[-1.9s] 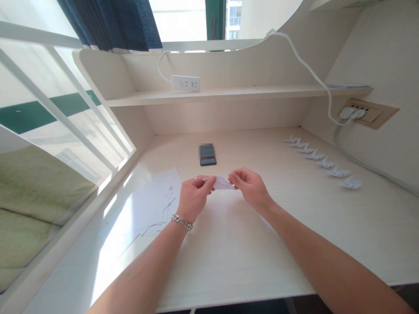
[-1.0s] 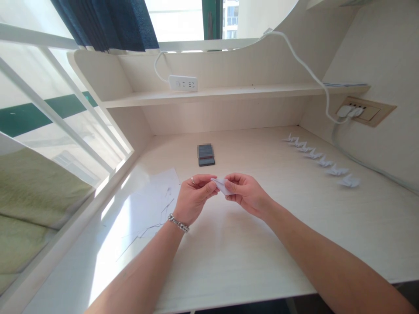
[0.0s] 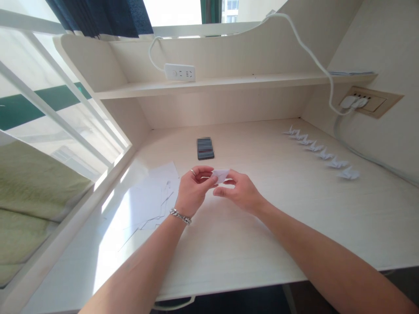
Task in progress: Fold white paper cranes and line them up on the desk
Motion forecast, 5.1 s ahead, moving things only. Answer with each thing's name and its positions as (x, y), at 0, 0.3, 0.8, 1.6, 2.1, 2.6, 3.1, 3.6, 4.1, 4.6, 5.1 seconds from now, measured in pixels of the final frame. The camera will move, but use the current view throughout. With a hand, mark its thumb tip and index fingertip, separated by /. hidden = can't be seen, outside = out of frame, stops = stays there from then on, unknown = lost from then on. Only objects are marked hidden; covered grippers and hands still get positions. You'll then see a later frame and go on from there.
left hand: (219, 178)/(213, 172) (221, 180)/(215, 173) (221, 178)/(219, 184) (220, 175)/(217, 181) (222, 178)/(217, 182) (217, 176)/(214, 178) (218, 176)/(215, 182) (217, 175)/(215, 178) (218, 178)/(216, 175) (220, 184)/(215, 174) (220, 184)/(216, 172)
right hand: (213, 186)/(213, 178) (220, 175)/(216, 180) (219, 179)/(220, 176) (218, 175)/(219, 183) (220, 174)/(222, 179) (225, 168)/(225, 177) (220, 175)/(224, 183) (222, 173)/(222, 181) (222, 174)/(222, 177) (222, 175)/(221, 174) (223, 175)/(220, 173)

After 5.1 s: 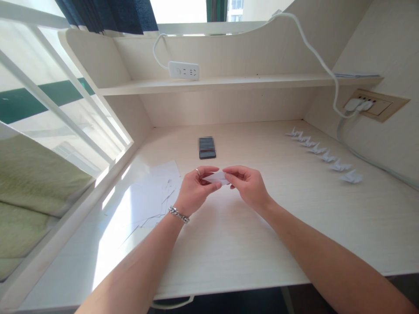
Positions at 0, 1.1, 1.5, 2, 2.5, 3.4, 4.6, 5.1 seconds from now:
partly folded white paper crane: (218, 177) (221, 180) (221, 182) stops
left hand: (222, 184)/(218, 171) (221, 180)/(220, 178) (222, 180)/(220, 178) (223, 181)/(220, 180) (223, 182)/(221, 180) (221, 184)/(221, 181) (223, 179)/(218, 177) (221, 177)/(217, 176)
right hand: (225, 175)/(223, 172) (222, 180)/(222, 177) (222, 179)/(222, 179) (221, 181)/(220, 181) (222, 181)/(221, 181) (225, 181)/(224, 179) stops

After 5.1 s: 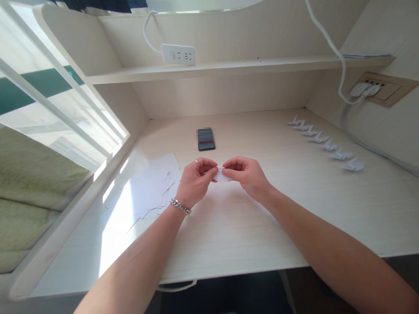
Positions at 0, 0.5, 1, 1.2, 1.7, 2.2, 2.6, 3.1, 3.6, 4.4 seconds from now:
right hand: (222, 171)/(224, 168) (223, 169)/(223, 166) (223, 170)/(224, 164) (223, 173)/(223, 167) (226, 171)/(226, 166) (230, 176)/(226, 168) (227, 173)/(227, 168) (232, 170)/(227, 163) (224, 171)/(217, 168) (224, 170)/(221, 171)

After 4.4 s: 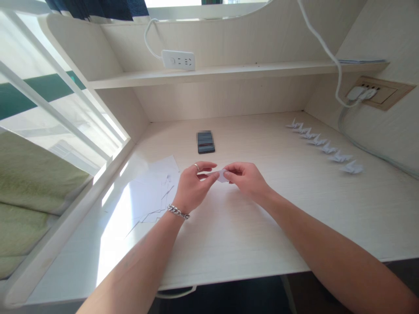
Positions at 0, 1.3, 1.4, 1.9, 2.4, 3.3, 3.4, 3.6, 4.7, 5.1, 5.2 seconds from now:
left hand: (219, 173)/(217, 168) (221, 178)/(221, 177) (221, 179)/(221, 177) (218, 176)/(218, 172) (222, 178)/(217, 173) (220, 177)/(217, 172) (219, 178)/(218, 170) (220, 177)/(218, 173) (214, 177)/(216, 172) (222, 176)/(214, 165) (221, 174)/(212, 163)

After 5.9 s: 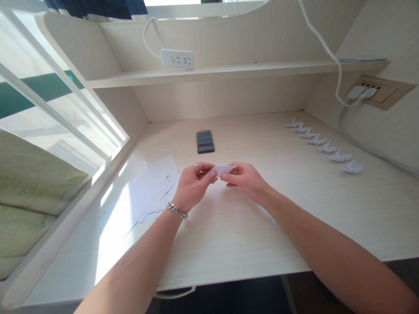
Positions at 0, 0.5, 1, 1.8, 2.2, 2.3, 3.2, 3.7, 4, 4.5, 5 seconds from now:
partly folded white paper crane: (221, 171) (219, 170) (220, 175) (222, 179) stops

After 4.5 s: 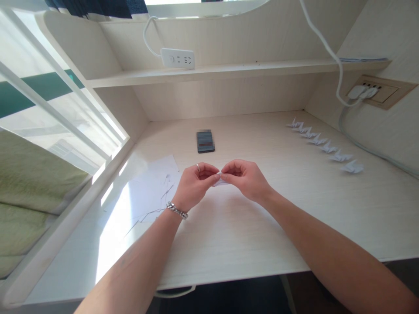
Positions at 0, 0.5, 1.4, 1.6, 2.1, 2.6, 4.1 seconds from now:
partly folded white paper crane: (221, 180) (219, 179) (221, 182) (221, 182) (219, 178) (218, 168) (220, 178)
left hand: (219, 178)/(218, 173) (218, 177)/(215, 174) (219, 179)/(218, 176) (218, 178)/(216, 174) (209, 176)/(214, 170) (213, 168)/(212, 172) (220, 178)/(219, 177)
right hand: (222, 176)/(222, 175) (223, 177)/(223, 171) (225, 180)/(223, 177) (229, 180)/(222, 175) (226, 175)/(226, 171) (233, 168)/(226, 166) (221, 178)/(221, 176)

